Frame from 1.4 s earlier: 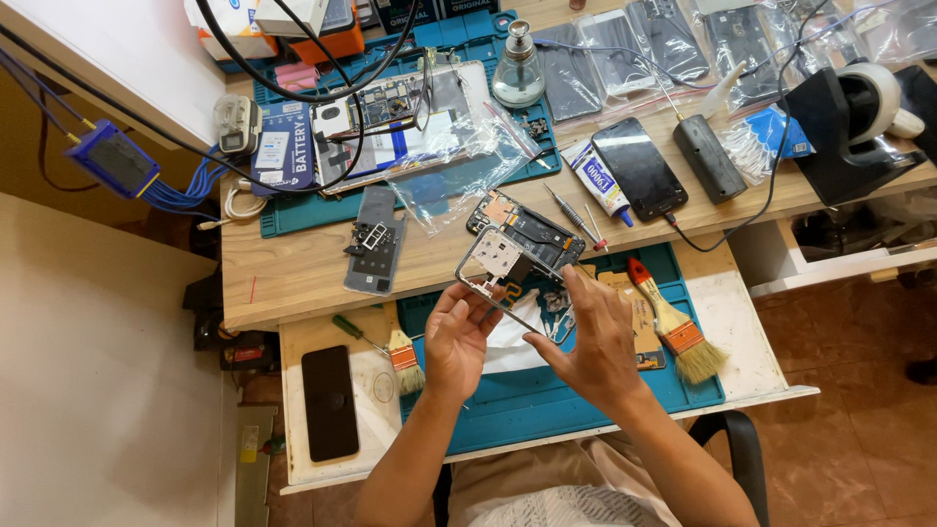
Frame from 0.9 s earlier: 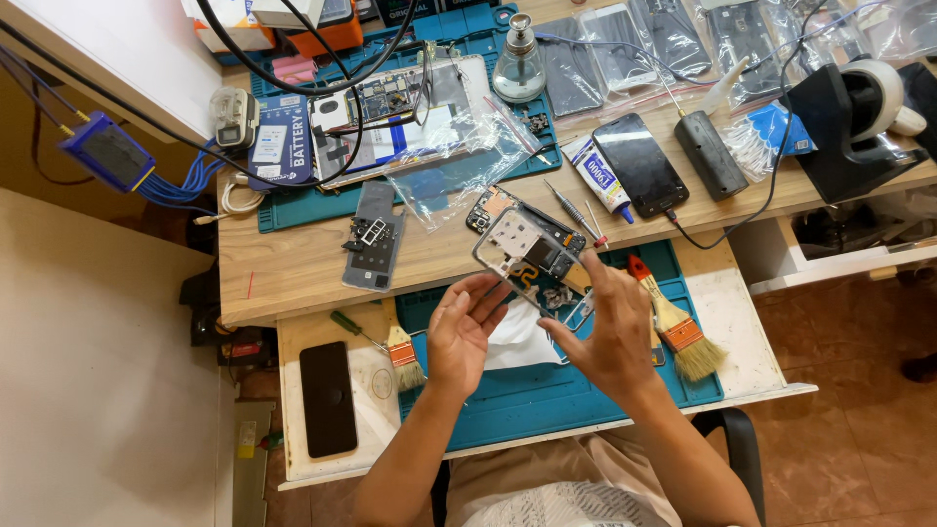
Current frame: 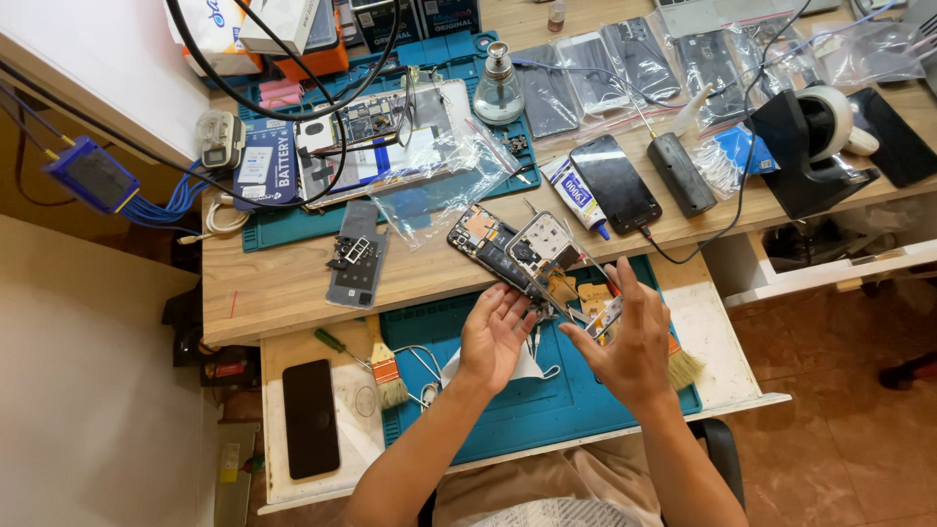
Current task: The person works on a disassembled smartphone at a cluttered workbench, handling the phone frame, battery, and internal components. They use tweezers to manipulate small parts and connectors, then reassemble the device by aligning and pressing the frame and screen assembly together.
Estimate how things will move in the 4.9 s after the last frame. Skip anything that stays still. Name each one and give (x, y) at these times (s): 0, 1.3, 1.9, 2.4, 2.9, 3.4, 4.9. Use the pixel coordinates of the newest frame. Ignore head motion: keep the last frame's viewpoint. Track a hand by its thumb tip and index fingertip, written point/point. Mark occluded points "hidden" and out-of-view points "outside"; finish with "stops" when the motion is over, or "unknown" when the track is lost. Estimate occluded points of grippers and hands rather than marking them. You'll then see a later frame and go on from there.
silver phone mid-frame: (564, 274) (548, 289) (508, 308) (508, 309) (510, 310) (510, 312) (523, 327)
opened phone body with battery: (499, 253) (481, 291) (496, 302) (503, 307) (508, 310) (507, 311) (521, 326)
left hand: (503, 299)/(508, 291) (509, 320)/(492, 293) (469, 326)/(487, 292) (474, 329)/(498, 297) (481, 333)/(496, 299) (489, 329)/(498, 298) (499, 328)/(523, 310)
right hand: (568, 332)/(622, 267) (550, 354)/(606, 281) (519, 367)/(560, 297) (517, 362)/(558, 296) (518, 364)/(558, 299) (518, 366)/(556, 301) (509, 373)/(515, 338)

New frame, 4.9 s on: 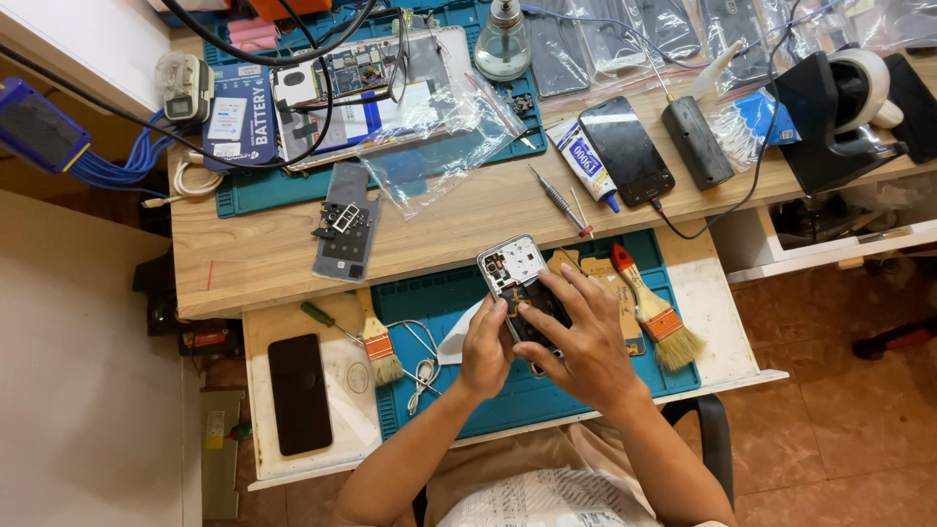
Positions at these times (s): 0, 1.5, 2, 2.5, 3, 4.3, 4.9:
silver phone mid-frame: (529, 305) (536, 320) (534, 317) (522, 303) (524, 306) (507, 286) (496, 296)
opened phone body with battery: (529, 305) (536, 321) (534, 320) (522, 305) (524, 306) (507, 288) (509, 284)
left hand: (502, 304)/(526, 285) (503, 306)/(540, 301) (500, 305)/(535, 304) (481, 294)/(525, 285) (487, 291)/(528, 296) (425, 285)/(507, 246) (445, 278)/(511, 250)
right hand: (514, 354)/(521, 317) (555, 268)/(542, 265) (558, 270)/(544, 255) (511, 356)/(510, 312) (512, 357)/(509, 311) (509, 340)/(547, 274) (505, 347)/(518, 306)

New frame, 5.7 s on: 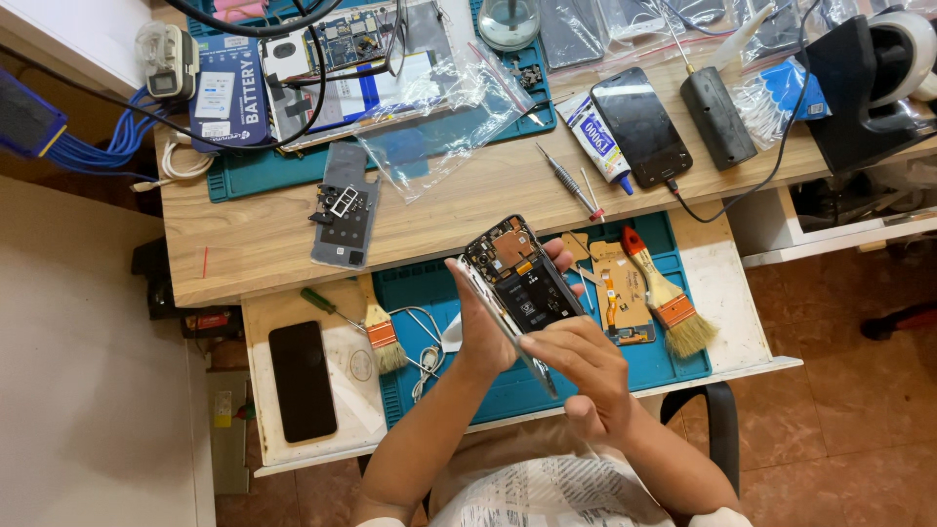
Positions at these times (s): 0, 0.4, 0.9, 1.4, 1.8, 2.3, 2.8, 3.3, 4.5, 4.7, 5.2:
silver phone mid-frame: (502, 322) (490, 326) (494, 329) (486, 333) (486, 327) (484, 318) (486, 319) (478, 326) (476, 323) (475, 319) (483, 288)
opened phone body with battery: (524, 283) (529, 285) (530, 288) (530, 281) (516, 276) (516, 276) (514, 276) (509, 276) (490, 273) stops
left hand: (450, 273)/(560, 255) (452, 276)/(557, 253) (471, 277)/(561, 255) (458, 271)/(554, 254) (454, 268)/(532, 246) (465, 271)/(533, 244) (463, 270)/(538, 241) (464, 272)/(534, 243) (448, 270)/(503, 236) (446, 268)/(493, 235) (428, 276)/(479, 231)
right hand: (580, 415)/(523, 356) (507, 401)/(518, 380) (514, 392)/(520, 385) (509, 371)/(521, 345) (485, 440)/(501, 352) (513, 385)/(507, 364) (517, 389)/(509, 365) (508, 408)/(509, 377) (517, 378)/(530, 359) (496, 414)/(514, 370) (536, 326)/(533, 324)

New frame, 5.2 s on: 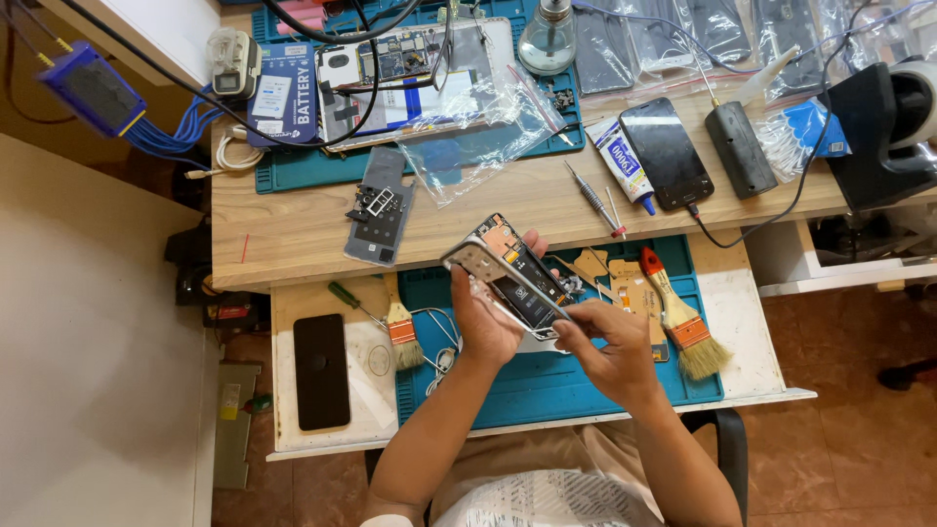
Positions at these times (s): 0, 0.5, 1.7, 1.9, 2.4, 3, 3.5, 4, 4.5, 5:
silver phone mid-frame: (509, 290) (544, 237) (559, 222) (563, 219) (555, 223) (526, 233) (511, 229) (503, 225) stops
opened phone body with battery: (517, 274) (501, 277) (506, 252) (505, 244) (512, 232) stops
left hand: (457, 275)/(507, 239) (486, 277)/(490, 259) (457, 272)/(475, 246) (454, 283)/(478, 268) (468, 278)/(481, 264) (490, 294)/(466, 196) (486, 273)/(467, 200) (485, 269)/(462, 195) (484, 271)/(461, 195) (477, 274)/(455, 196)
right hand: (558, 329)/(555, 327) (596, 282)/(589, 275) (621, 258)/(609, 251) (624, 256)/(611, 250) (615, 253)/(603, 246) (586, 218)/(575, 218) (559, 206)/(562, 170) (492, 284)/(495, 255) stops

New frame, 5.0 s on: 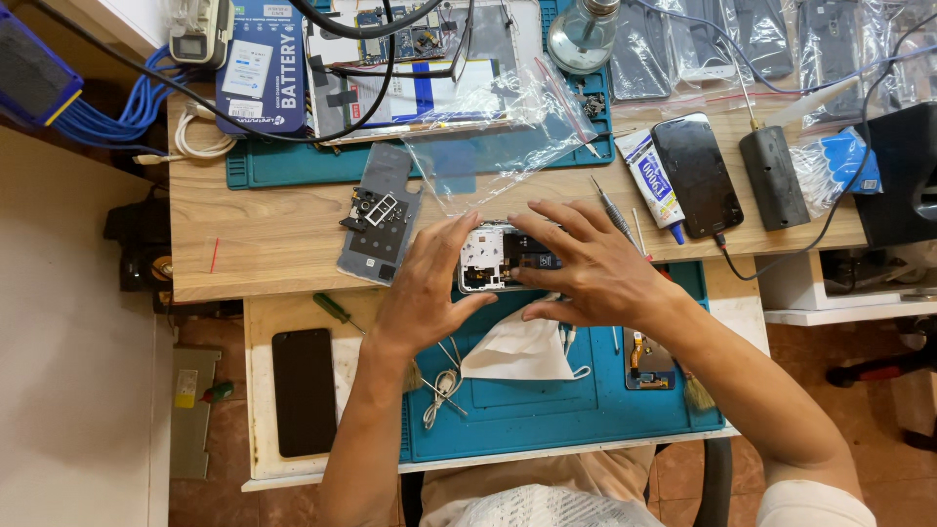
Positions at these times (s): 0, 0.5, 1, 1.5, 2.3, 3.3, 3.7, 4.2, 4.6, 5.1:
left hand: (496, 305)/(479, 220) (490, 301)/(486, 229) (496, 303)/(496, 247) (506, 303)/(505, 278) (513, 293)/(510, 274) (510, 295)/(506, 274) (511, 292)/(513, 280) (511, 291)/(511, 279) (514, 294)/(512, 279) (511, 298)/(501, 275)
right hand: (518, 326)/(516, 286) (522, 320)/(518, 281) (525, 326)/(513, 279) (537, 327)/(516, 278) (520, 317)/(527, 277) (542, 320)/(525, 272) (543, 328)/(525, 273) (525, 330)/(521, 278) (521, 325)/(520, 278) (521, 320)/(519, 276)

